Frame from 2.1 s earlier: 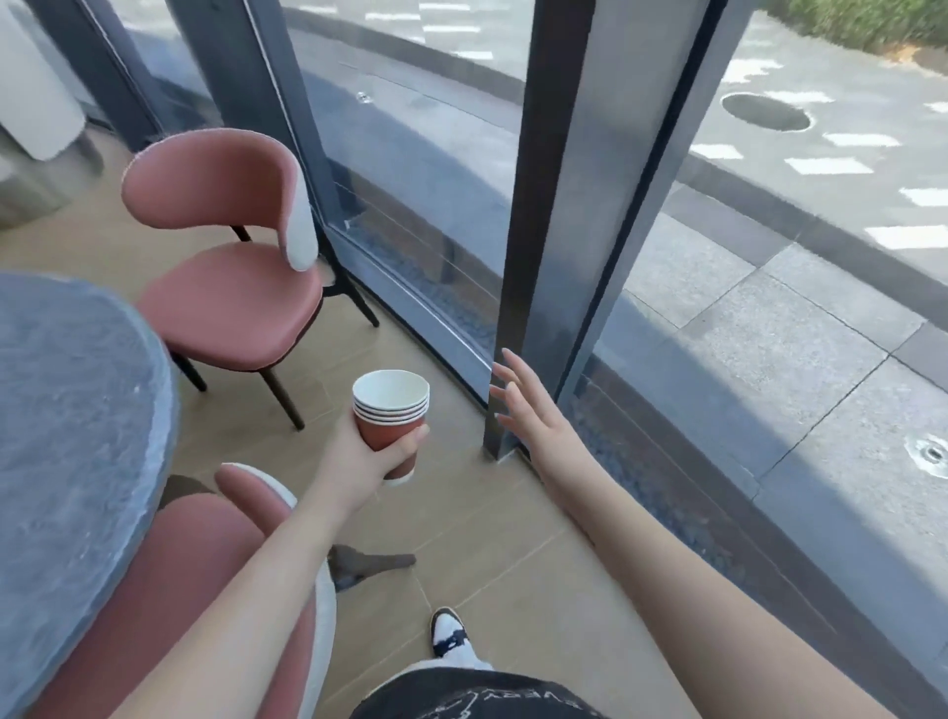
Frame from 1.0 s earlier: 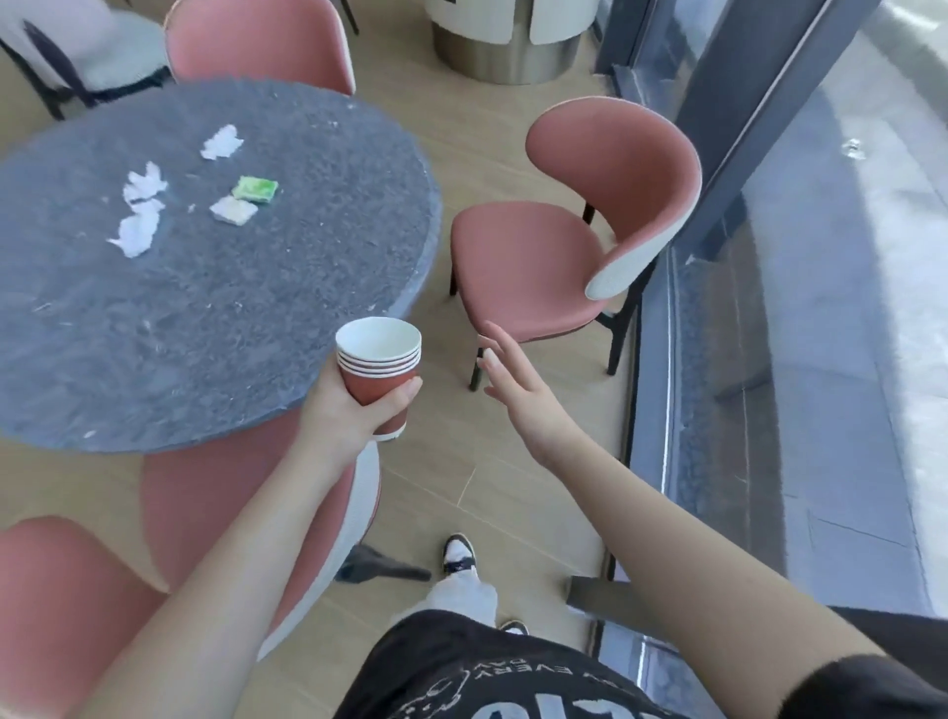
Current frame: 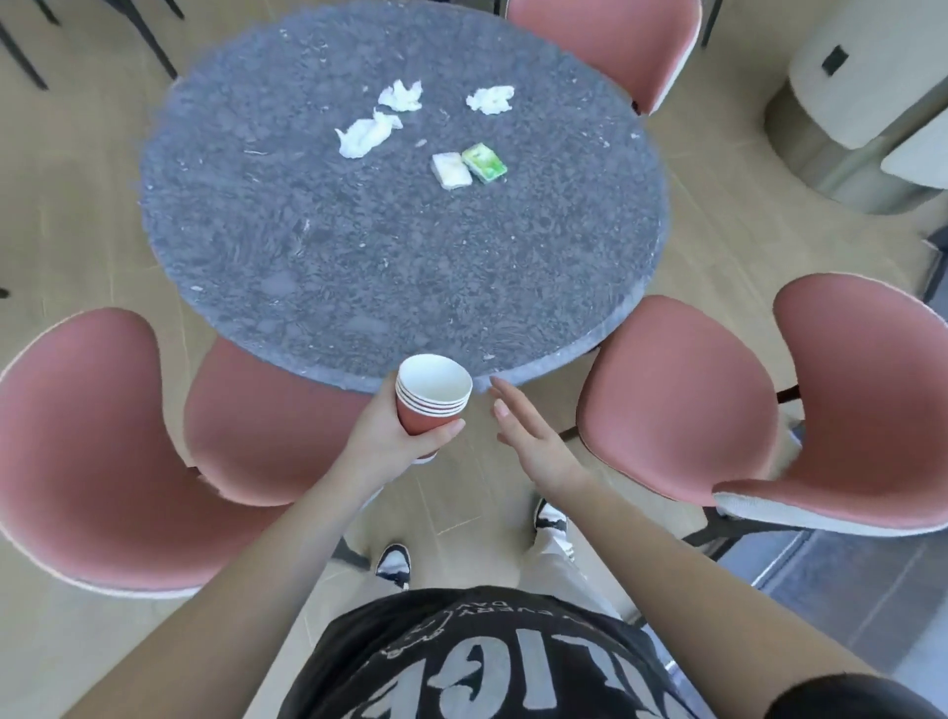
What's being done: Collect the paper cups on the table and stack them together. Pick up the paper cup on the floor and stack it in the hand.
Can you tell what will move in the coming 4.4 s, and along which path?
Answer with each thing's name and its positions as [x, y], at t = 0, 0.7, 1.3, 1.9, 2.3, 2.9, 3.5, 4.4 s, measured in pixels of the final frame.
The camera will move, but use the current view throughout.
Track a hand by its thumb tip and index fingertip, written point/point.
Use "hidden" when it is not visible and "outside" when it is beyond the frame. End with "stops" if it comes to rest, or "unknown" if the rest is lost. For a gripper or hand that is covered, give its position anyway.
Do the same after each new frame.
stack of red paper cups: [431, 403] [460, 466] [445, 504] [428, 490] [429, 480] [429, 459] [425, 463] [431, 457]
red paper cup: hidden [441, 420] [441, 420] [441, 420] [441, 420] [443, 424] [439, 420] [431, 438]
left hand: [463, 428]/[433, 378] [501, 468]/[449, 446] [483, 504]/[426, 480] [454, 494]/[413, 481] [450, 489]/[417, 474] [446, 463]/[422, 451] [441, 466]/[418, 458] [446, 461]/[421, 449]
right hand: [487, 405]/[486, 379] [541, 419]/[517, 406] [492, 431]/[478, 413] [461, 437]/[450, 421] [452, 435]/[445, 419] [448, 431]/[442, 416] [440, 424]/[439, 399] [436, 431]/[440, 433]

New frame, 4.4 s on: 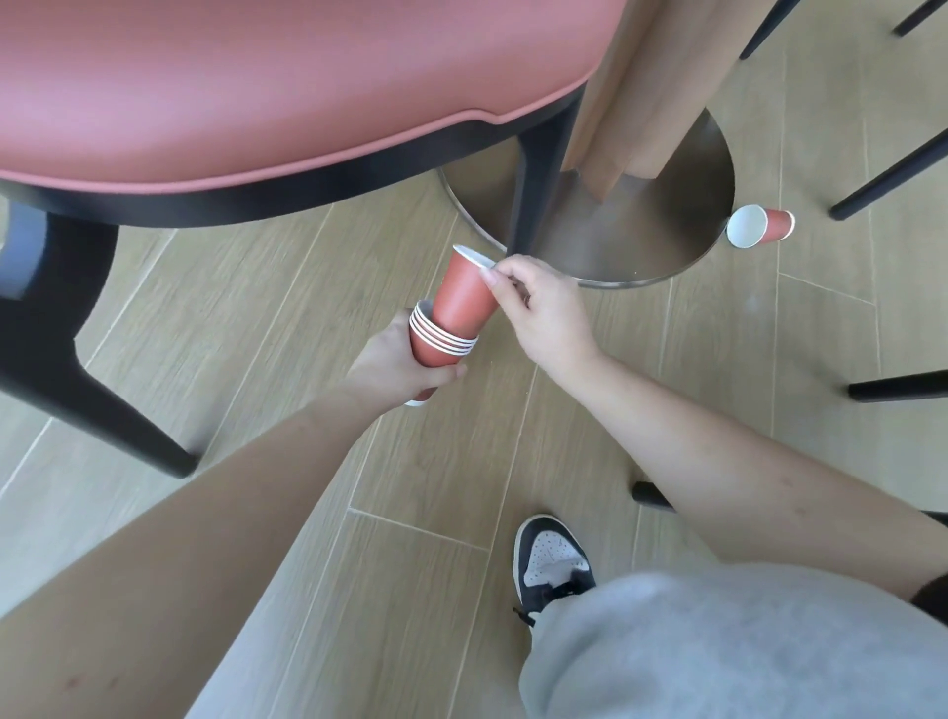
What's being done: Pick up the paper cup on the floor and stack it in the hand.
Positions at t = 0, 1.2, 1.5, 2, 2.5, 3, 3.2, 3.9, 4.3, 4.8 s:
stack of red paper cups: [437, 344] [620, 271] [653, 236] hidden hidden hidden hidden hidden hidden hidden
left hand: [462, 372]/[430, 317] [664, 304]/[620, 232] [693, 289]/[650, 192] unknown
right hand: [489, 273]/[492, 293] [742, 211]/[711, 183] [754, 213]/[711, 181] unknown

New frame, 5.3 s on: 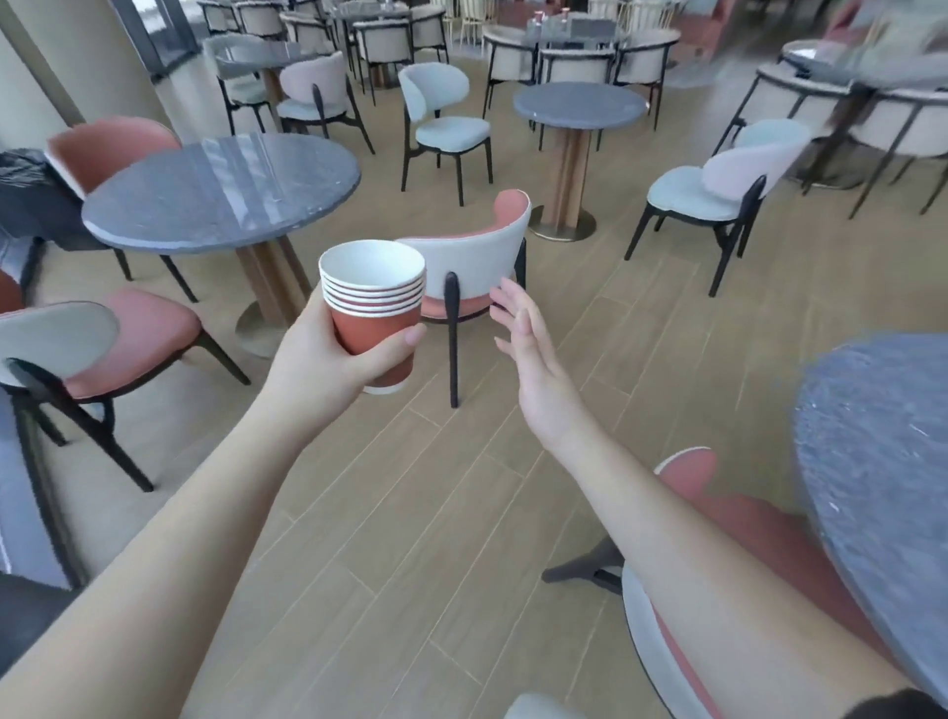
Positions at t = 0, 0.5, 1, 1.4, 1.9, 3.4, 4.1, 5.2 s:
stack of red paper cups: [375, 311] [515, 232] [569, 198] [612, 168] [752, 176] outside outside outside
left hand: [422, 324]/[378, 267] [543, 247]/[529, 215] [582, 205]/[578, 192] [614, 178]/[624, 163] [752, 183]/[762, 179] outside outside outside
right hand: [514, 304]/[493, 275] [604, 235]/[599, 232] [629, 210]/[634, 213] [662, 183]/[671, 193] [803, 195]/[811, 202] outside outside outside

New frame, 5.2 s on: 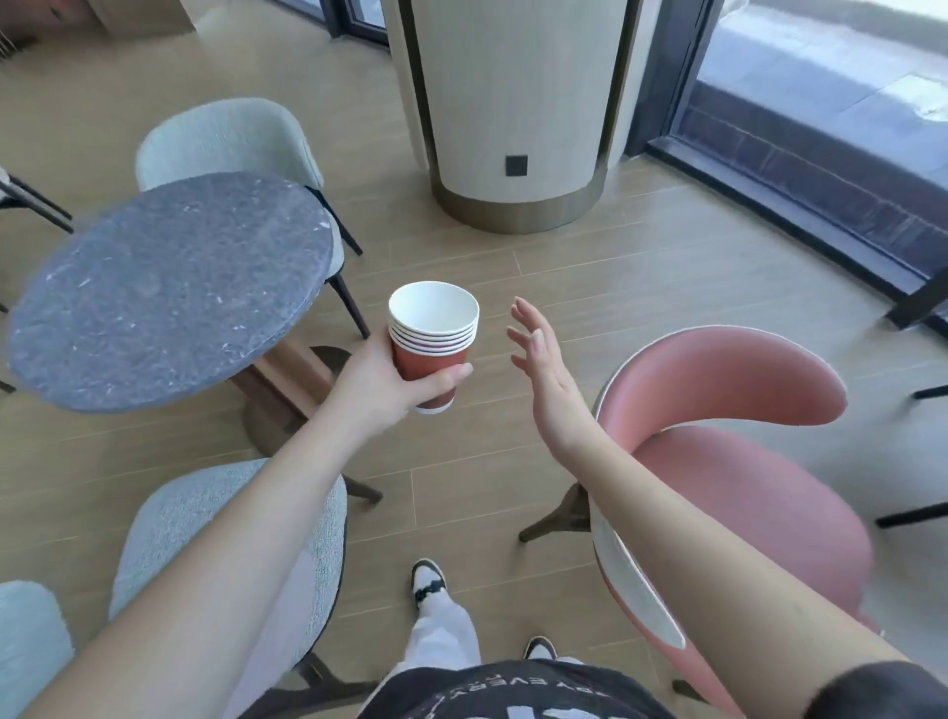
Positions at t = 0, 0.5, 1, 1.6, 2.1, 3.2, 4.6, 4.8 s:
stack of red paper cups: [432, 342] [401, 177] [551, 102] [741, 53] [868, 45] outside outside outside
left hand: [470, 371]/[433, 330] [423, 199]/[407, 176] [559, 117]/[561, 100] [739, 63]/[747, 62] [853, 54]/[882, 51] outside outside outside
right hand: [528, 330]/[515, 303] [458, 154]/[471, 154] [606, 107]/[616, 118] [781, 53]/[796, 75] [899, 28]/[914, 74] outside outside outside

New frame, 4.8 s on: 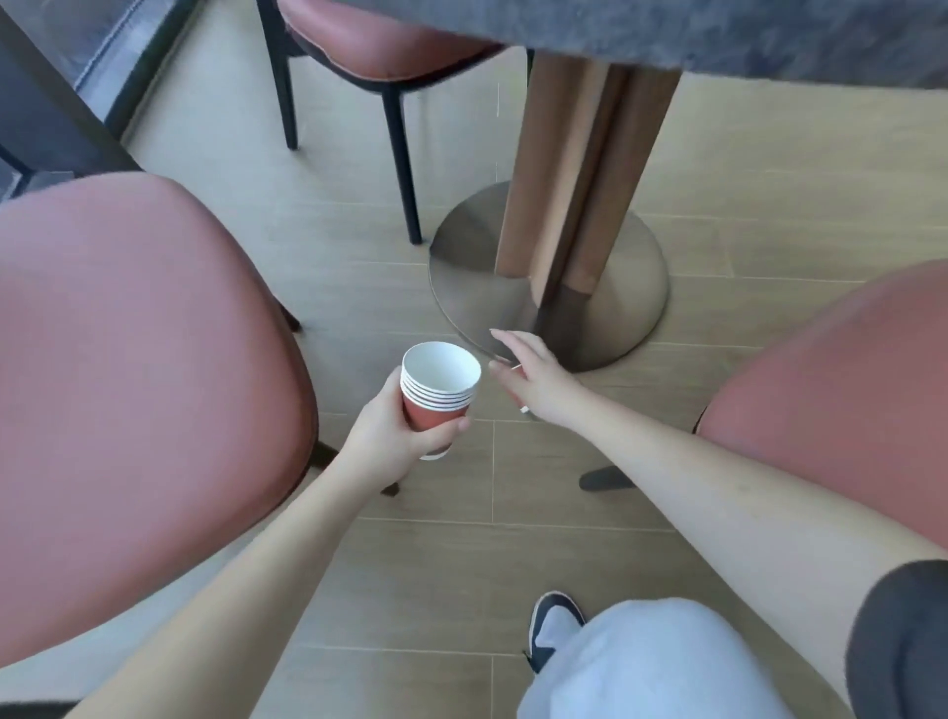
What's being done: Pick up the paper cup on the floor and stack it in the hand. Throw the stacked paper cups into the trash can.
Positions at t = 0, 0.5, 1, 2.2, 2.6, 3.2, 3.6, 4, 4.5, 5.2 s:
stack of red paper cups: [438, 396] [454, 403] [447, 418] [434, 434] [432, 431] [451, 430] [449, 424] [452, 420] [451, 447] hidden
red paper cup: [520, 388] [520, 388] [521, 386] [506, 412] [454, 385] hidden hidden hidden hidden hidden
left hand: [468, 424]/[439, 367] [478, 424]/[454, 385] [469, 436]/[450, 401] [455, 448]/[435, 417] [453, 446]/[427, 412] [466, 453]/[442, 420] [463, 446]/[433, 419] [474, 440]/[449, 401] [474, 485]/[439, 424] unknown
right hand: [491, 361]/[493, 330] [493, 398]/[507, 366] [519, 412]/[533, 374] [498, 397]/[514, 400] [465, 386]/[484, 395] [440, 408]/[426, 388] [441, 399]/[421, 394] [478, 372]/[449, 362] [479, 378]/[461, 351] unknown

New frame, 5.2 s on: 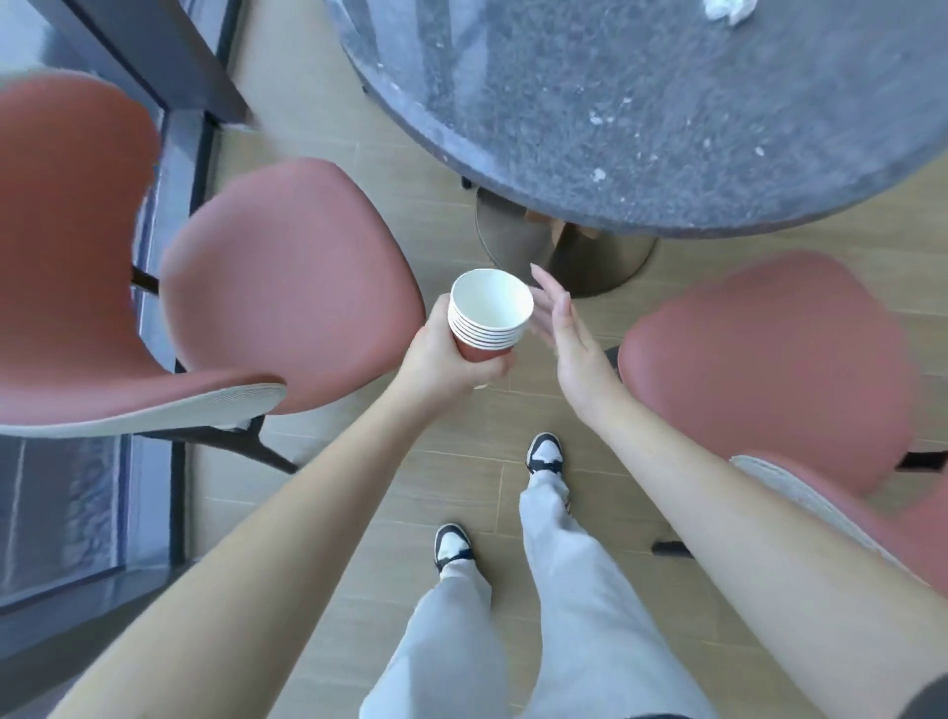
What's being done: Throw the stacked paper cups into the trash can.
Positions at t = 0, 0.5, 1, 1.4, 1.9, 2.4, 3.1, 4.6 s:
stack of red paper cups: [487, 317] [658, 453] outside hidden outside hidden outside outside
left hand: [512, 361]/[477, 299] [717, 572]/[648, 374] unknown
right hand: [559, 295]/[532, 272] outside/[875, 404] unknown

